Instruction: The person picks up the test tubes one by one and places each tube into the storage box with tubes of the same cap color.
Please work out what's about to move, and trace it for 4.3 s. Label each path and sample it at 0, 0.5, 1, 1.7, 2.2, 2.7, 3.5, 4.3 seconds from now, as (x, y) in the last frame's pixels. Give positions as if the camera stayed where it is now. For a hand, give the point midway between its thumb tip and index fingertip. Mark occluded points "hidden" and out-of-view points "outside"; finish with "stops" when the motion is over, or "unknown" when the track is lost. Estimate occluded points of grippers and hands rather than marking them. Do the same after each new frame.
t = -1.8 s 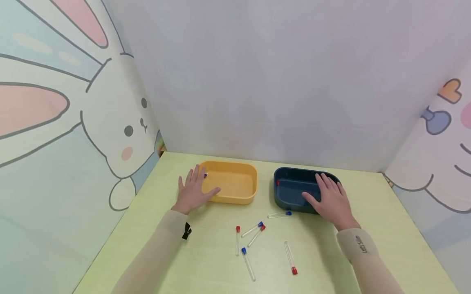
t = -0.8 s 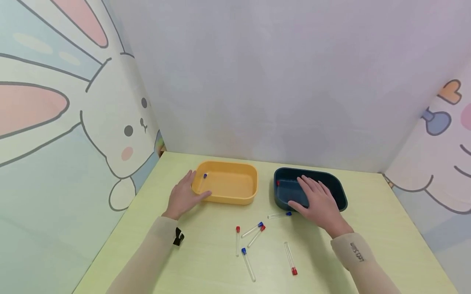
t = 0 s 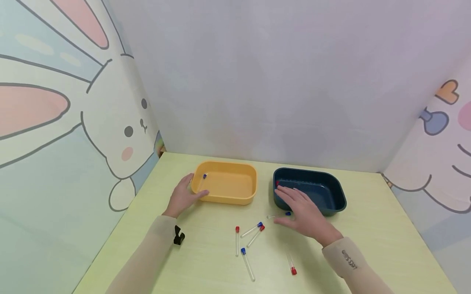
clear test tube with blue cap: (248, 265) (248, 265) (248, 265) (248, 265) (248, 265) (248, 264) (249, 258) (251, 243)
right hand: (276, 209) (265, 222) (257, 237) (248, 256) (244, 265) (243, 270) (245, 263) (249, 247)

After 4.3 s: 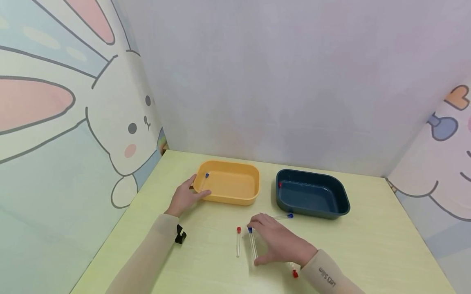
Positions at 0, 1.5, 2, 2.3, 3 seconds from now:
clear test tube with blue cap: (253, 244) (257, 212) (255, 203) (254, 196) (246, 182)
right hand: (251, 248) (255, 213) (253, 204) (252, 197) (245, 182)

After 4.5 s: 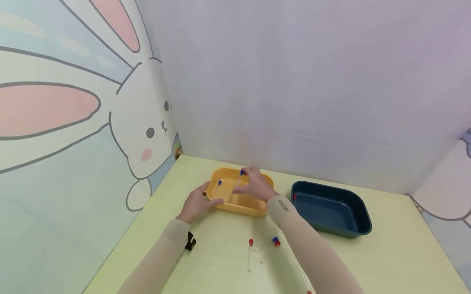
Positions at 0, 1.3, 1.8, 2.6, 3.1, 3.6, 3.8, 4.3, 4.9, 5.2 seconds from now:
clear test tube with blue cap: (238, 181) (229, 189) (225, 189) (221, 191) stops
right hand: (236, 182) (227, 188) (221, 190) (219, 192) (219, 192) (220, 192) (221, 192) (226, 188) (237, 183) (245, 183)

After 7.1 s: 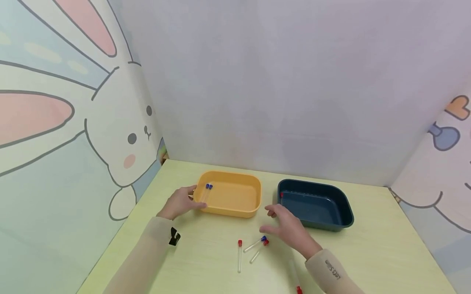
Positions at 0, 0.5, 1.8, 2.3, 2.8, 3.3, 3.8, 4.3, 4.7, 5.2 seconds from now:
clear test tube with blue cap: (255, 244) (255, 244) (255, 241) (256, 236) (258, 235) (258, 233) (255, 234) (254, 232) (252, 230) (250, 226)
right hand: (263, 221) (261, 233) (255, 245) (256, 240) (256, 235) (257, 239) (252, 242) (251, 233) (250, 232) (248, 228)

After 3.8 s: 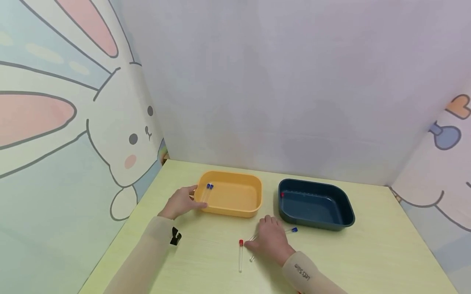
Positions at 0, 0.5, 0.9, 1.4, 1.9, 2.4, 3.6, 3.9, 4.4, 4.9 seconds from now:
clear test tube with blue cap: (256, 234) (255, 231) (254, 230) (251, 226) (248, 209) (243, 195) (230, 184) (228, 185) (225, 187) (223, 187)
right hand: (253, 241) (253, 233) (251, 231) (249, 228) (246, 211) (240, 196) (227, 184) (225, 185) (222, 186) (220, 186)

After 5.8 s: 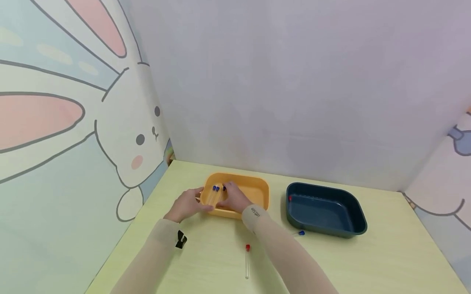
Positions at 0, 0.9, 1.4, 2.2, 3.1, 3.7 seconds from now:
right hand: (218, 196) (216, 196) (218, 195) (229, 192) (252, 193) (274, 200)

